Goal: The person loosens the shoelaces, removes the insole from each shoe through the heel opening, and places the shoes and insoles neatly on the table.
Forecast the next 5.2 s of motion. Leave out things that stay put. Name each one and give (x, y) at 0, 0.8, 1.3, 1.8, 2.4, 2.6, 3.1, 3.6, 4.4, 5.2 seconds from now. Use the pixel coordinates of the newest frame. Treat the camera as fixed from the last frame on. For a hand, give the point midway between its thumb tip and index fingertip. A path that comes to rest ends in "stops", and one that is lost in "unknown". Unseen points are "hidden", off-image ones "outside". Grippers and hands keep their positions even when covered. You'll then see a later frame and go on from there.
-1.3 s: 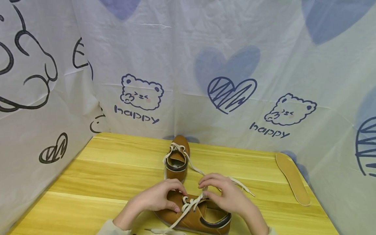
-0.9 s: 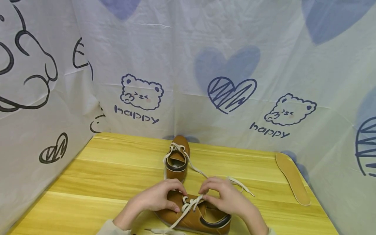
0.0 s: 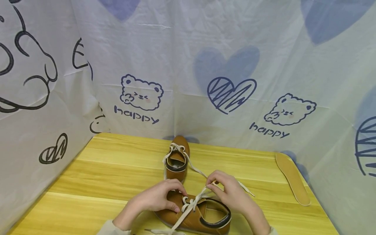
right hand: (204, 183) (210, 183) (203, 183) (197, 192) (201, 191) (203, 190) (201, 190) (207, 185) (208, 183) (200, 193)

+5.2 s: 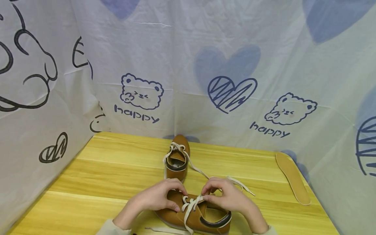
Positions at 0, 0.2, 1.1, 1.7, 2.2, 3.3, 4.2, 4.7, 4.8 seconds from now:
right hand: (200, 192) (201, 193) (206, 192) (214, 188) (218, 191) (201, 193) (201, 196) (208, 189) (210, 188)

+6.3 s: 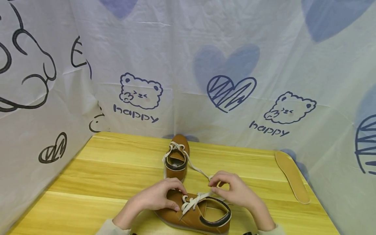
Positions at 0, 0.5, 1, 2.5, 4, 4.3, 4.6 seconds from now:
white shoelace: (196, 200) (195, 200) (195, 200) (206, 196) (195, 200) stops
right hand: (207, 185) (198, 195) (199, 196) (228, 175) (211, 190) (208, 194) (207, 196)

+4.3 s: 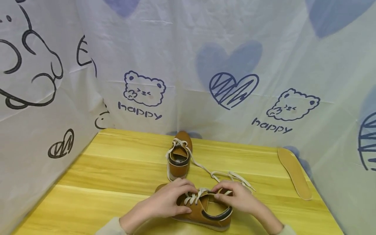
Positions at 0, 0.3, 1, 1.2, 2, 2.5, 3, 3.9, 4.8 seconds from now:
brown leather shoe: (195, 208) (195, 208) (172, 200) (164, 197) (153, 192) stops
white shoelace: (197, 195) (196, 195) (173, 190) (165, 185) (154, 178) (154, 178) (154, 179) (154, 175) (155, 174)
tan insole: (216, 208) (214, 210) (181, 212) (169, 208) (154, 203) (155, 202) (155, 201) (154, 202) (153, 203)
left hand: (194, 197) (193, 198) (166, 188) (158, 185) (150, 181) (143, 182) (135, 184) (144, 181) (153, 159)
right hand: (210, 189) (209, 191) (184, 194) (175, 190) (160, 184) (169, 183) (176, 183) (167, 183) (156, 210)

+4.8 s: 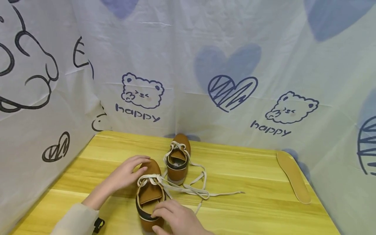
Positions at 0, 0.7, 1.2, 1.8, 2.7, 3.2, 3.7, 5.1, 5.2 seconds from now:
brown leather shoe: (150, 196) (153, 197) (165, 204) (182, 212) (191, 214) stops
white shoelace: (153, 178) (154, 178) (164, 186) (179, 197) (190, 199) stops
tan insole: (150, 208) (154, 208) (175, 211) (203, 213) (215, 211) stops
left hand: (150, 162) (153, 166) (154, 178) (169, 198) (177, 206) stops
right hand: (153, 215) (157, 213) (178, 215) (212, 210) (214, 196) (206, 198) (205, 201) (207, 199) (207, 199)

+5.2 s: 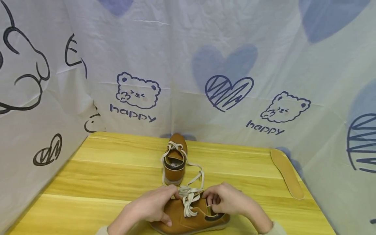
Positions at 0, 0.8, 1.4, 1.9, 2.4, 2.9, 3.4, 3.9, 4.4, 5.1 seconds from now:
tan insole: (211, 210) (212, 207) (214, 205) (217, 206) (215, 209) (214, 208) (214, 207) (216, 207) (218, 206) (222, 205)
right hand: (206, 198) (200, 193) (207, 189) (214, 191) (211, 207) (213, 209) (215, 208) (220, 206) (225, 205) (231, 203)

